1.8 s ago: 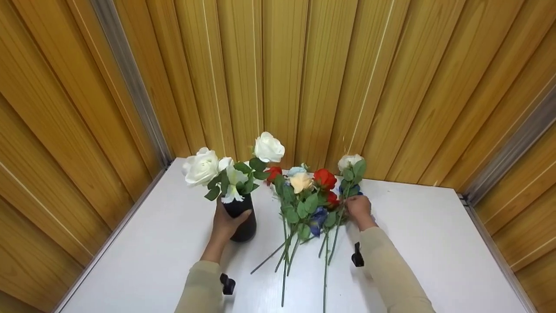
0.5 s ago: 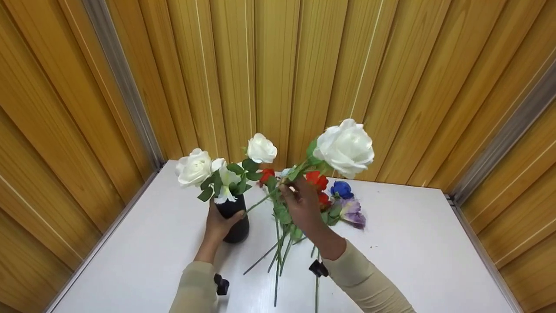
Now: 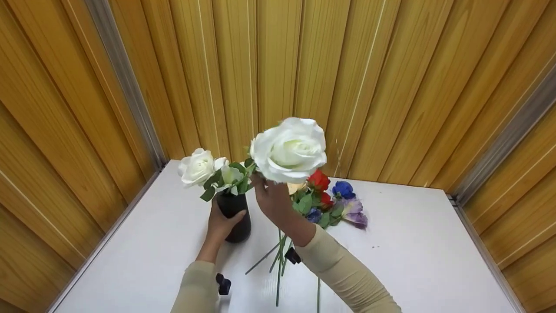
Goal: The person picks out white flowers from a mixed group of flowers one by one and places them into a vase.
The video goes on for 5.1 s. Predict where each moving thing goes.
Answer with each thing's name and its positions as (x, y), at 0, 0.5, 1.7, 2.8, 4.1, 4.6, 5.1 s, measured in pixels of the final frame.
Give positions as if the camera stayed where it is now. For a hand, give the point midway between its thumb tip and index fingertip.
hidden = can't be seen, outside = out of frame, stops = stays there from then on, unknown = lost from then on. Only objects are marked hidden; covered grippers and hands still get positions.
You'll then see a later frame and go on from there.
large white rose: hidden (260, 144) (230, 129) (224, 153) (241, 166) stops

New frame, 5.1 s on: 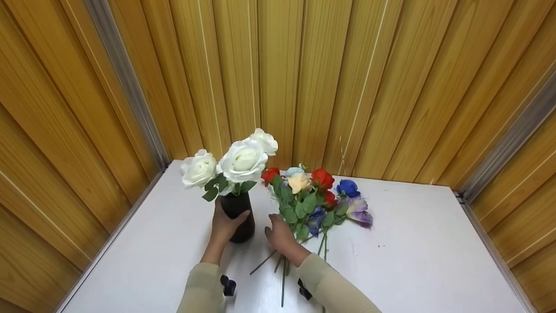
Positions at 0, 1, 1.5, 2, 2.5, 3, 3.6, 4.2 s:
white iris: hidden hidden hidden hidden (275, 192) (276, 185) (286, 165) (323, 162)
small red rose: (271, 177) (271, 177) (270, 178) (268, 179) (269, 179) (261, 181) stops
right hand: (273, 224) (282, 224) (295, 227) (296, 225) (296, 219) (301, 213) (295, 203) (302, 184)

